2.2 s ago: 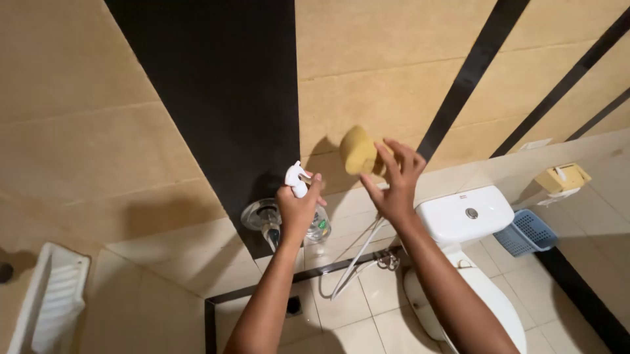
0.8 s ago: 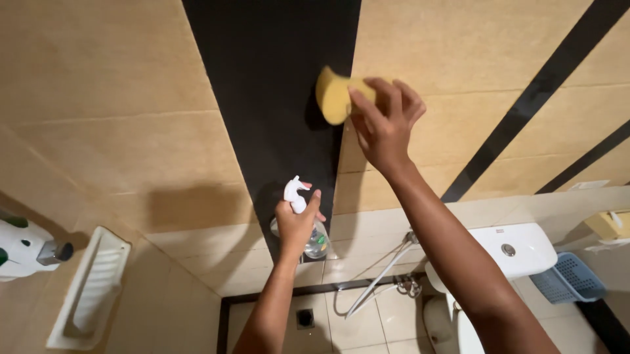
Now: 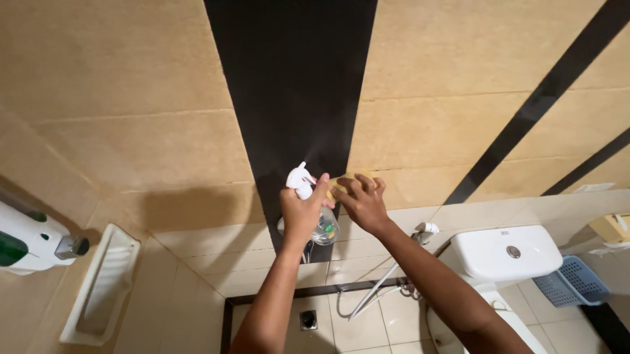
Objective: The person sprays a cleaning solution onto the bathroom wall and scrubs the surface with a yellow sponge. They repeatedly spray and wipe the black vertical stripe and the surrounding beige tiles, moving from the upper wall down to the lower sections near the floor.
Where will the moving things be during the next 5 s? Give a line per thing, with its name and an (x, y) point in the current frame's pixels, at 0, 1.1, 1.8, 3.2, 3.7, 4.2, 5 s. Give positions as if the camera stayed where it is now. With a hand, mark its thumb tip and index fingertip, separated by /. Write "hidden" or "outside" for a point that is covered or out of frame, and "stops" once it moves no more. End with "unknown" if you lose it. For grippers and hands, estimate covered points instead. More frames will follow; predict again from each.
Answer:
clear spray bottle with white trigger: (314, 206) (309, 175) (313, 171) (324, 140) (335, 133) (315, 137) (297, 160)
yellow sponge: (348, 184) (348, 153) (353, 27) outside (341, 72) (340, 109) (291, 73)
left hand: (328, 177)/(323, 186) (325, 143)/(318, 134) (331, 139)/(323, 132) (341, 105)/(330, 96) (350, 95)/(340, 82) (321, 94)/(317, 99) (307, 123)/(297, 112)
right hand: (344, 197)/(333, 188) (340, 170)/(332, 158) (365, 51)/(360, 28) (379, 16)/outside (344, 99)/(336, 70) (351, 122)/(332, 108) (300, 94)/(295, 69)

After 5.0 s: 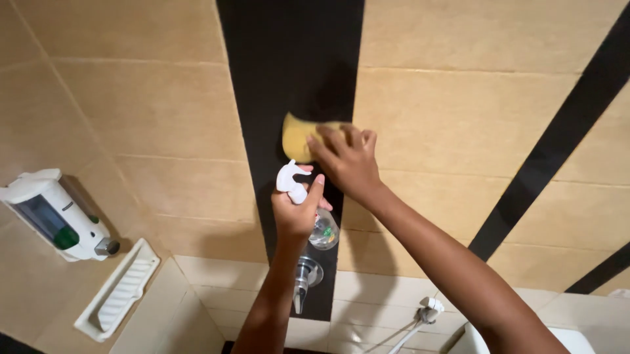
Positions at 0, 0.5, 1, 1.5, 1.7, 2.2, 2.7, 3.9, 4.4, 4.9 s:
clear spray bottle with white trigger: (310, 208) (308, 206) (306, 220) (301, 216) (303, 209) (293, 224) (291, 226) (299, 265) (302, 277) (302, 288)
yellow sponge: (311, 139) (340, 179) (339, 109) (311, 158) (315, 169) (318, 149) (319, 174) (324, 193) (329, 249) (325, 191)
left hand: (321, 178)/(314, 169) (316, 173)/(313, 179) (315, 187)/(307, 183) (311, 185)/(302, 175) (315, 178)/(308, 177) (302, 193)/(293, 188) (304, 198)/(295, 191) (309, 239)/(302, 231) (312, 247)/(308, 255) (312, 261)/(304, 256)
right hand: (319, 154)/(313, 136) (339, 200)/(325, 187) (356, 131)/(342, 110) (326, 177)/(309, 159) (323, 192)/(312, 177) (336, 160)/(321, 146) (337, 187)/(321, 172) (335, 209)/(320, 194) (344, 262)/(324, 250) (340, 205)/(326, 191)

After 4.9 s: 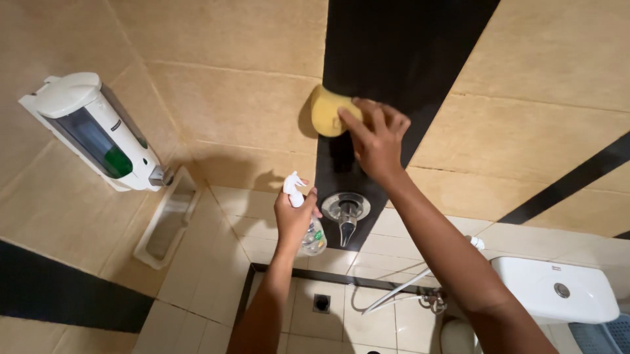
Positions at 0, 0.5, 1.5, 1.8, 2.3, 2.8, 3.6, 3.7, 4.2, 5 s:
clear spray bottle with white trigger: (304, 216) (307, 219) (315, 228) (318, 227) (331, 232) (336, 232) (346, 240) (346, 240) (348, 238) (367, 224)
yellow sponge: (339, 113) (331, 179) (349, 146) (350, 194) (352, 197) (375, 146) (365, 204) (368, 192) (375, 181) (431, 101)
left hand: (316, 190)/(308, 184) (318, 194)/(311, 186) (328, 205)/(321, 199) (331, 204)/(325, 197) (347, 208)/(340, 211) (352, 210)/(344, 205) (361, 216)/(354, 220) (361, 217)/(356, 215) (361, 216)/(354, 211) (382, 201)/(376, 191)
right hand: (353, 131)/(340, 114) (345, 193)/(329, 179) (362, 161)/(349, 146) (365, 206)/(348, 192) (367, 211)/(350, 196) (392, 168)/(380, 148) (381, 214)/(366, 203) (386, 200)/(371, 191) (389, 195)/(377, 183) (447, 111)/(438, 97)

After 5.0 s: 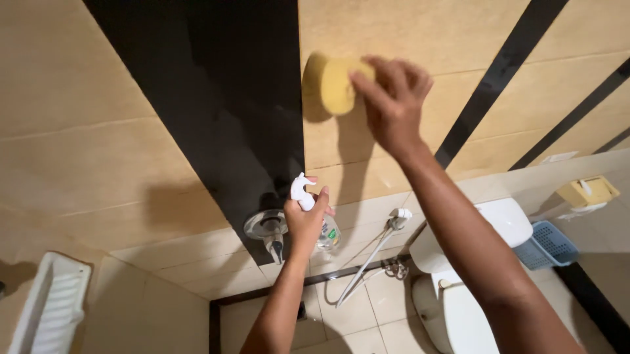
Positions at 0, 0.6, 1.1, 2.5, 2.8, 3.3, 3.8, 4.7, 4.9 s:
clear spray bottle with white trigger: (317, 215) (312, 192) (313, 188) (321, 175) (325, 177) (366, 169) (352, 192) (320, 245) (312, 252)
yellow sponge: (345, 85) (336, 145) (329, 98) (363, 15) (344, 105) (364, 136) (406, 67) (365, 147) (359, 142)
left hand: (326, 190)/(318, 181) (322, 166)/(313, 156) (326, 161)/(313, 156) (332, 146)/(320, 138) (336, 150)/(324, 141) (382, 141)/(375, 145) (363, 166)/(353, 159) (326, 220)/(319, 226) (318, 229)/(309, 226)
right hand: (362, 91)/(349, 80) (357, 158)/(336, 144) (353, 111)/(338, 94) (382, 43)/(375, 2) (366, 122)/(353, 102) (374, 158)/(369, 148) (422, 91)/(420, 63) (376, 160)/(371, 148) (368, 159)/(363, 146)

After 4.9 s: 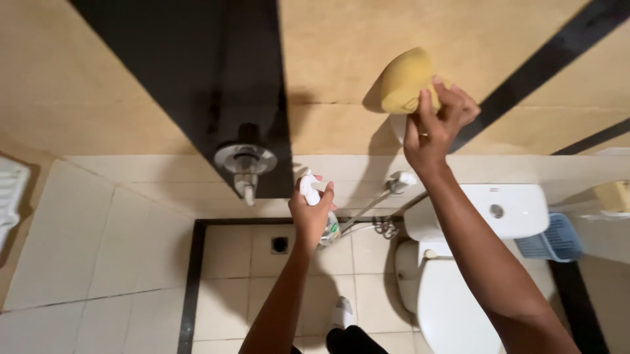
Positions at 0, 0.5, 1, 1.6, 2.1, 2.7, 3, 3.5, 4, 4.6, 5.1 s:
clear spray bottle with white trigger: (319, 210) (308, 207) (305, 205) (300, 207) (268, 213) (253, 219) (246, 211) (238, 197) (232, 201) (234, 208) (242, 214)
yellow sponge: (412, 85) (333, 127) (321, 150) (324, 160) (313, 137) (280, 171) (274, 142) (271, 109) (263, 149) (252, 121) (257, 162)
left hand: (331, 185)/(321, 180) (322, 187)/(314, 177) (318, 190)/(311, 181) (314, 191)/(309, 183) (281, 195)/(273, 190) (266, 201)/(257, 191) (257, 192)/(249, 182) (249, 175)/(240, 174) (243, 181)/(233, 174) (244, 184)/(239, 188) (248, 196)/(244, 189)
right hand: (417, 111)/(418, 92) (345, 138)/(337, 129) (335, 160)/(323, 152) (334, 171)/(326, 162) (325, 154)/(319, 141) (293, 180)/(277, 172) (295, 149)/(276, 140) (288, 122)/(272, 110) (277, 154)/(259, 147) (274, 135)/(253, 123) (272, 170)/(258, 163)

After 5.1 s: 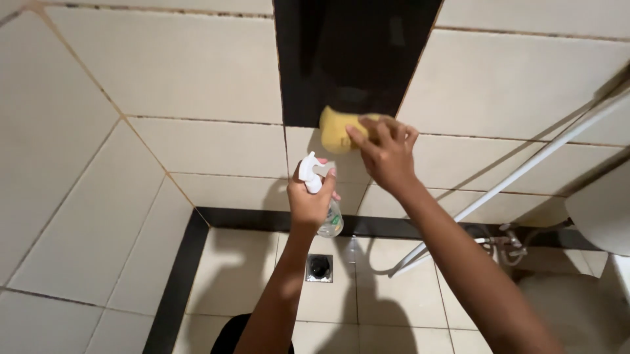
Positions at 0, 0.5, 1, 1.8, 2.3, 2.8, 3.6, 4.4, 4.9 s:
clear spray bottle with white trigger: (322, 198) (321, 213) (325, 216) (353, 232) (362, 222) (334, 216) (297, 213) (298, 213) (292, 212)
yellow sponge: (345, 131) (357, 144) (358, 143) (408, 121) (374, 178) (363, 116) (322, 183) (316, 49) (321, 172)
left hand: (333, 171)/(328, 163) (334, 186)/(331, 192) (338, 193)/(331, 186) (373, 212)/(366, 215) (378, 199)/(369, 190) (346, 192)/(339, 185) (304, 186)/(295, 177) (303, 184)/(293, 181) (297, 184)/(287, 175)
right hand: (362, 144)/(349, 128) (372, 158)/(363, 145) (373, 162)/(366, 144) (420, 140)/(419, 116) (388, 193)/(374, 180) (376, 135)/(370, 119) (336, 194)/(316, 182) (348, 71)/(330, 43) (343, 179)/(320, 169)

